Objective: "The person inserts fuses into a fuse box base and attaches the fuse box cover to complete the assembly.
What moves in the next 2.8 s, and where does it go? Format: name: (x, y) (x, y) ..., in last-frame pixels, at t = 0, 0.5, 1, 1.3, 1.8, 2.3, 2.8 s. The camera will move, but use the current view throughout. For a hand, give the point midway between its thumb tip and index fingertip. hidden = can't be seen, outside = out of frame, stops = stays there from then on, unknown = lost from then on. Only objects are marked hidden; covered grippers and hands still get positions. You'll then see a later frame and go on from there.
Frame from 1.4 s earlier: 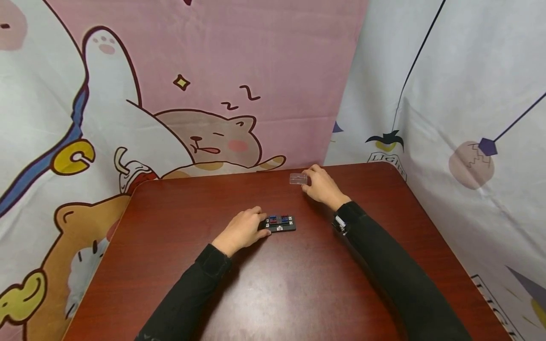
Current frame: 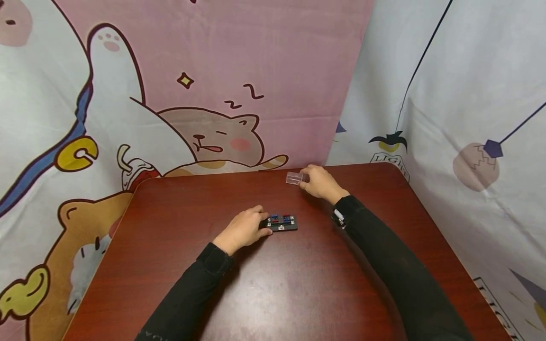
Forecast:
clear plastic fuse box cover: (294, 178) (284, 197) (279, 211) (279, 212) (281, 215) stops
left hand: (269, 226) (269, 226) (269, 226) (269, 221) (274, 215) (273, 219) (274, 220)
right hand: (299, 179) (289, 198) (284, 214) (285, 216) (284, 218) stops

